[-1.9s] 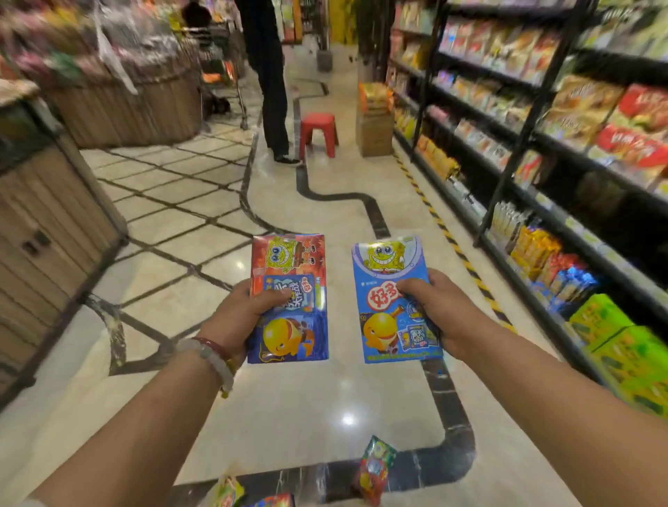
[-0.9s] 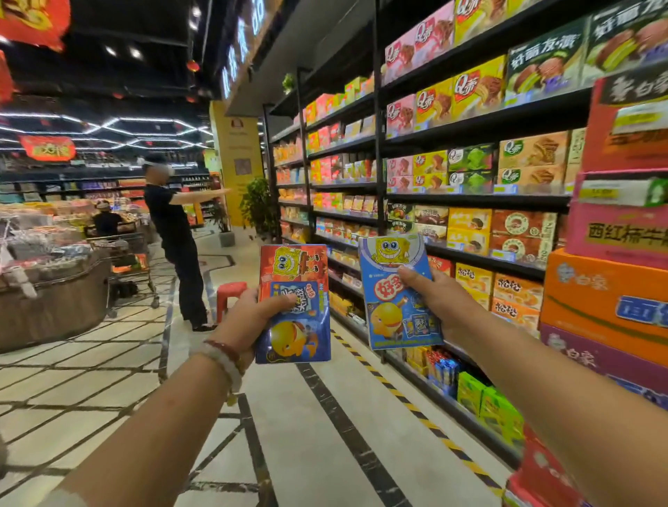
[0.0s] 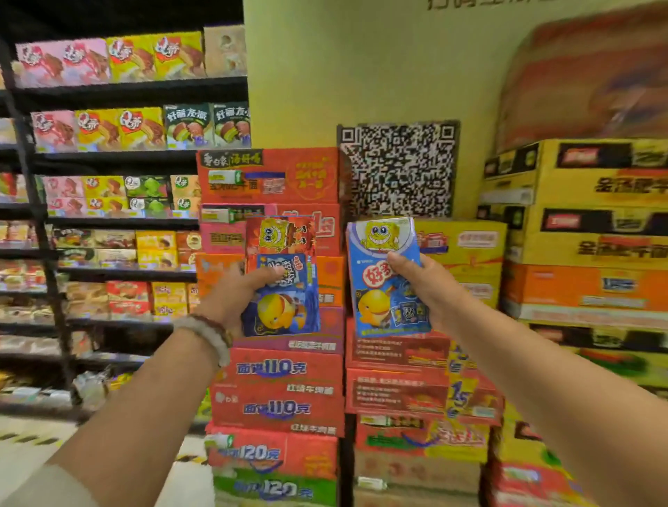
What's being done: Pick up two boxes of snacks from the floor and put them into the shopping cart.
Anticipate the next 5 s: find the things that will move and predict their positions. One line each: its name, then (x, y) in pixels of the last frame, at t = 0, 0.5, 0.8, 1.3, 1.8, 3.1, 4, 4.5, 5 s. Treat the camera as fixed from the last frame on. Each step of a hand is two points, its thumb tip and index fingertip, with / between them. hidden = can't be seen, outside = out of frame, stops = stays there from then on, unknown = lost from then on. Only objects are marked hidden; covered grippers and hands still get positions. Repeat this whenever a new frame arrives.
red and dark blue snack box: (282, 277) (570, 294) outside outside outside outside outside outside outside
light blue snack box: (388, 277) outside outside outside hidden outside outside outside outside
left hand: (298, 263)/(277, 264) (571, 287)/(556, 281) outside outside outside outside outside outside outside
right hand: (391, 252)/(389, 259) outside outside outside unknown

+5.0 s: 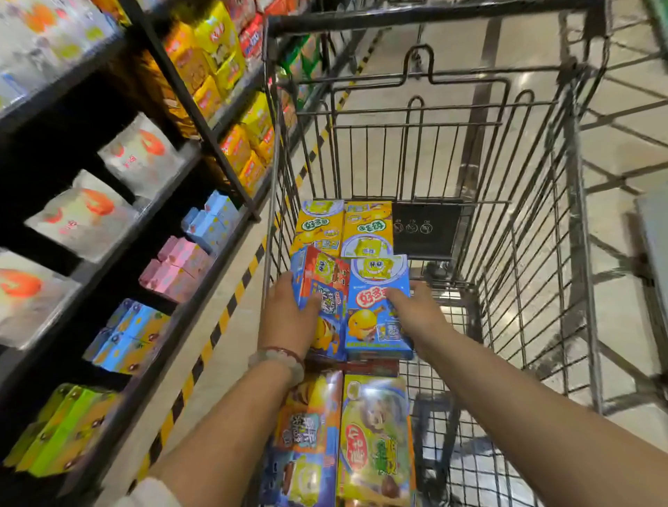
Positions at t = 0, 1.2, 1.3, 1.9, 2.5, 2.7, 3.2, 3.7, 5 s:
left hand: (315, 290)/(295, 273) (308, 272)/(314, 239) (290, 251)/(300, 216) unknown
right hand: (385, 287)/(391, 288) (394, 245)/(409, 232) (400, 219)/(413, 201) unknown

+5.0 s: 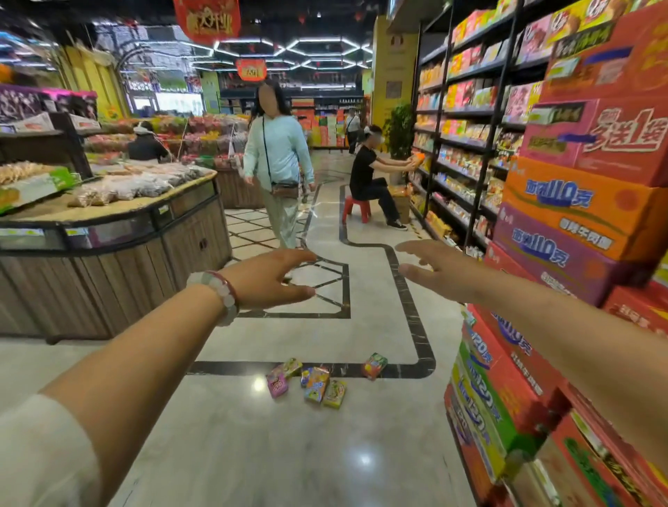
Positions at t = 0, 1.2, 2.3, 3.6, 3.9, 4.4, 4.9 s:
orange snack box: (316, 385) (316, 385) (316, 385) (324, 389) (317, 374) (308, 311) (302, 212)
yellow snack box: (335, 393) (335, 393) (335, 393) (338, 393) (345, 389) (342, 319) (342, 217)
left hand: (317, 286)/(320, 250) (307, 271)/(306, 260) (309, 378)/(306, 369) (324, 386)/(320, 382) (318, 371)/(317, 372) (309, 305)/(305, 307) (304, 208)/(303, 209)
right hand: (396, 261)/(391, 241) (336, 267)/(334, 261) (341, 379)/(342, 377) (332, 387)/(336, 386) (345, 384)/(344, 385) (342, 312)/(345, 313) (345, 209)/(347, 210)

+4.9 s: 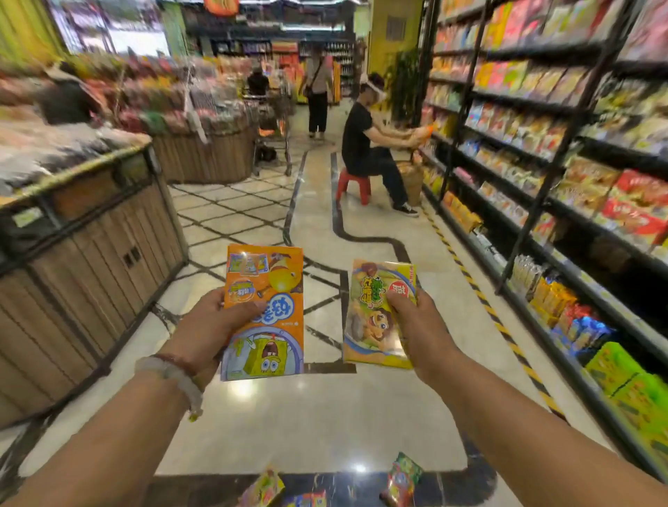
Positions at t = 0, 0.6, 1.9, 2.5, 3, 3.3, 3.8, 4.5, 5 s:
orange snack box: (264, 312) (327, 37) hidden hidden hidden hidden hidden hidden hidden
yellow snack box: (380, 314) (542, 72) hidden hidden hidden hidden hidden hidden hidden
left hand: (267, 310)/(268, 294) outside unknown
right hand: (387, 289)/(389, 284) outside unknown

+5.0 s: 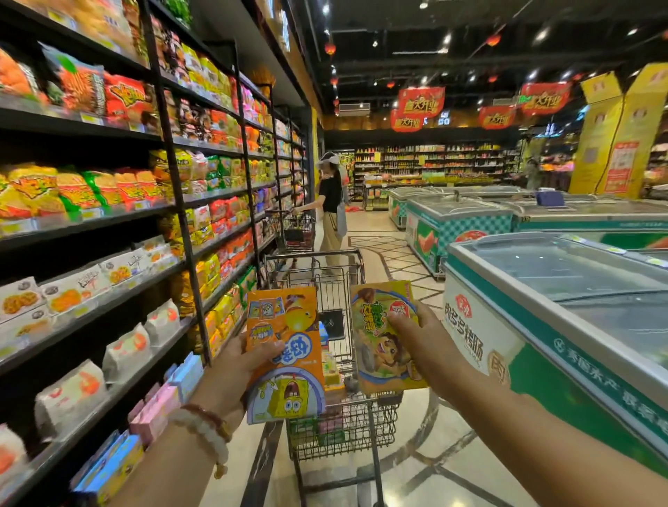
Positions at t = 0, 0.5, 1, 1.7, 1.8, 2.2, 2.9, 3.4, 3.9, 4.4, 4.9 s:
orange snack box: (285, 354) (309, 293) (303, 280) (302, 338) (305, 344) (305, 341) (297, 345) (297, 335) hidden hidden hidden
yellow snack box: (388, 337) (373, 283) (342, 267) (334, 324) (334, 334) (324, 346) (320, 349) (321, 344) hidden hidden hidden
left hand: (284, 340)/(284, 329) (309, 292)/(299, 288) (305, 283)/(299, 283) (305, 338)/(296, 342) (303, 347)/(293, 347) (301, 345)/(290, 339) (305, 351)/(300, 344) (292, 315)/(293, 311) (271, 222)/(265, 220) (218, 234)/(212, 220) (154, 296)/(128, 273)
right hand: (389, 308)/(389, 301) (369, 273)/(368, 267) (345, 267)/(346, 262) (335, 323)/(337, 325) (334, 333)/(336, 335) (327, 348)/(332, 345) (324, 352)/(328, 349) (329, 320)/(331, 316) (301, 223)/(296, 219) (261, 224)/(250, 213) (196, 263)/(168, 250)

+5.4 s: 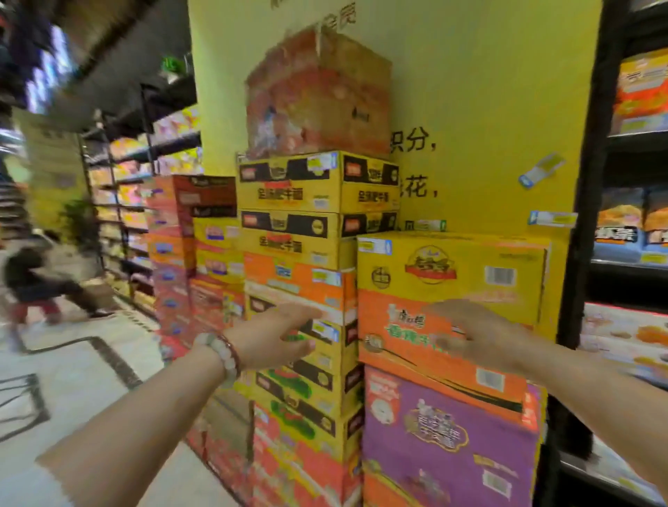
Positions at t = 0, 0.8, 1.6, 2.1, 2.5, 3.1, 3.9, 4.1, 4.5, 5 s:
left hand: (317, 339)/(328, 306) (111, 316)/(112, 292) (38, 307)/(40, 290) (34, 299)/(34, 286) (25, 301)/(23, 292) outside (5, 357)/(3, 356) (11, 397)/(10, 396) (15, 465)/(11, 462) (19, 485)/(8, 480)
right hand: (427, 330)/(415, 297) (189, 296)/(180, 281) (103, 290)/(98, 278) (90, 283)/(87, 275) (76, 284)/(73, 280) (38, 291)/(38, 290) (48, 346)/(49, 348) (63, 383)/(63, 384) (77, 430)/(77, 429) (79, 448)/(84, 445)

